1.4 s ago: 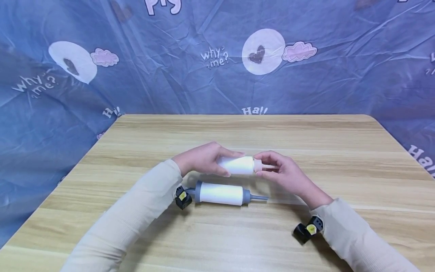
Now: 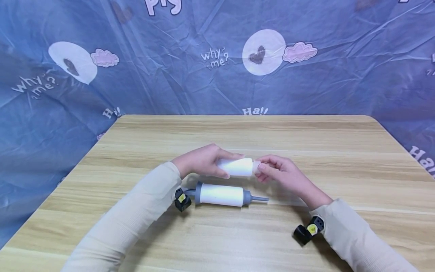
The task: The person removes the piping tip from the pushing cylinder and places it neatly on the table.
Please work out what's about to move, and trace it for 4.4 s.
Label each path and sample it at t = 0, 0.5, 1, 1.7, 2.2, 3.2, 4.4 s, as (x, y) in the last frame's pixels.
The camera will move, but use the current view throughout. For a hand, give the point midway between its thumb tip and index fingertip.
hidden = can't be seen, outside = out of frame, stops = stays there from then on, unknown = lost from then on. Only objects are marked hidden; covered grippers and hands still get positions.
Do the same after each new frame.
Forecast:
white pushing cylinder with pink plunger: (230, 167) (230, 166) (229, 167) (224, 171) (223, 173) stops
pink piping tip: (268, 168) (268, 168) (269, 169) (270, 170) (271, 170) hidden (260, 172)
left hand: (240, 169) (240, 168) (240, 168) (233, 172) (233, 175) (246, 166) (256, 169)

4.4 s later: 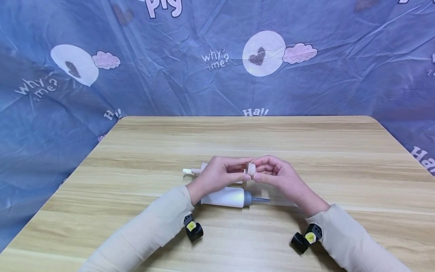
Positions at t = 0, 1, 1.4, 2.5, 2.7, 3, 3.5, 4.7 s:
pink screw ring: (251, 169) (244, 167) (245, 170) (249, 174) (248, 173) (248, 172) (248, 171) (270, 165)
pink piping tip: (261, 172) (255, 170) (253, 171) (242, 173) (241, 172) (241, 171) (240, 171) (254, 167)
left hand: (256, 170) (248, 168) (249, 170) (252, 173) (253, 173) (252, 171) (252, 171) (265, 166)
right hand: (259, 173) (267, 174) (264, 174) (260, 179) (261, 177) (260, 171) (256, 173) (274, 167)

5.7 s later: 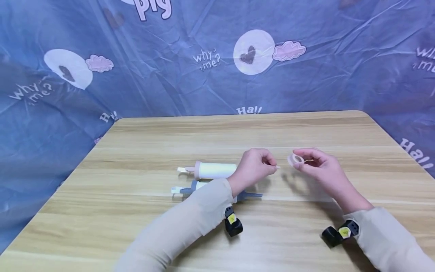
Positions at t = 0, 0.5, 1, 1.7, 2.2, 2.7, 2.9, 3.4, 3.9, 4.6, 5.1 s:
pink screw ring: (296, 160) (293, 166) (295, 168) stops
pink piping tip: (274, 167) (281, 172) (283, 176) (281, 176) (280, 174) (272, 172) stops
left hand: (281, 169) (287, 175) (289, 176) (285, 177) (283, 175) (282, 162) (268, 160) (236, 178) (228, 192) (232, 202) (235, 191)
right hand: (299, 159) (299, 163) (299, 167) (298, 170) (298, 171) (299, 163) (301, 158) (288, 160) (282, 163) (280, 165) (276, 165)

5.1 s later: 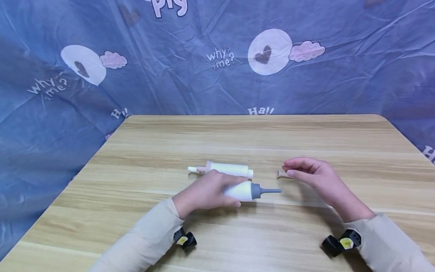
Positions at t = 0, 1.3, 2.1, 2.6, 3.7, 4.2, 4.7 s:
white pushing cylinder with gray plunger: (229, 192) (237, 189) (239, 192) (238, 188) (234, 190) stops
gray piping tip with screw ring: (262, 191) (273, 183) (274, 190) (272, 187) (268, 189) stops
left hand: (249, 194) (259, 187) (261, 193) (259, 189) (255, 191) stops
right hand: (291, 170) (270, 184) (271, 195) (271, 184) (266, 191) (263, 189) (265, 187)

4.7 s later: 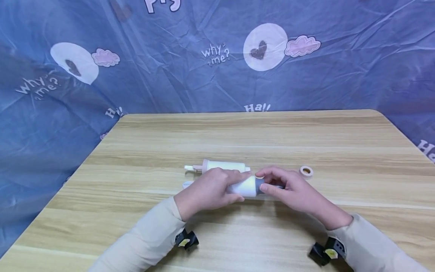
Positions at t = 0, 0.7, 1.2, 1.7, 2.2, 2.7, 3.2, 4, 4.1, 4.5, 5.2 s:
white pushing cylinder with gray plunger: (231, 187) (231, 186) (231, 186) (231, 187) (232, 187) (231, 188) (228, 188) (223, 189) (222, 189) (219, 190) (220, 192)
left hand: (253, 187) (253, 187) (252, 187) (253, 188) (252, 188) (252, 189) (249, 189) (243, 191) (242, 191) (240, 193) (239, 195)

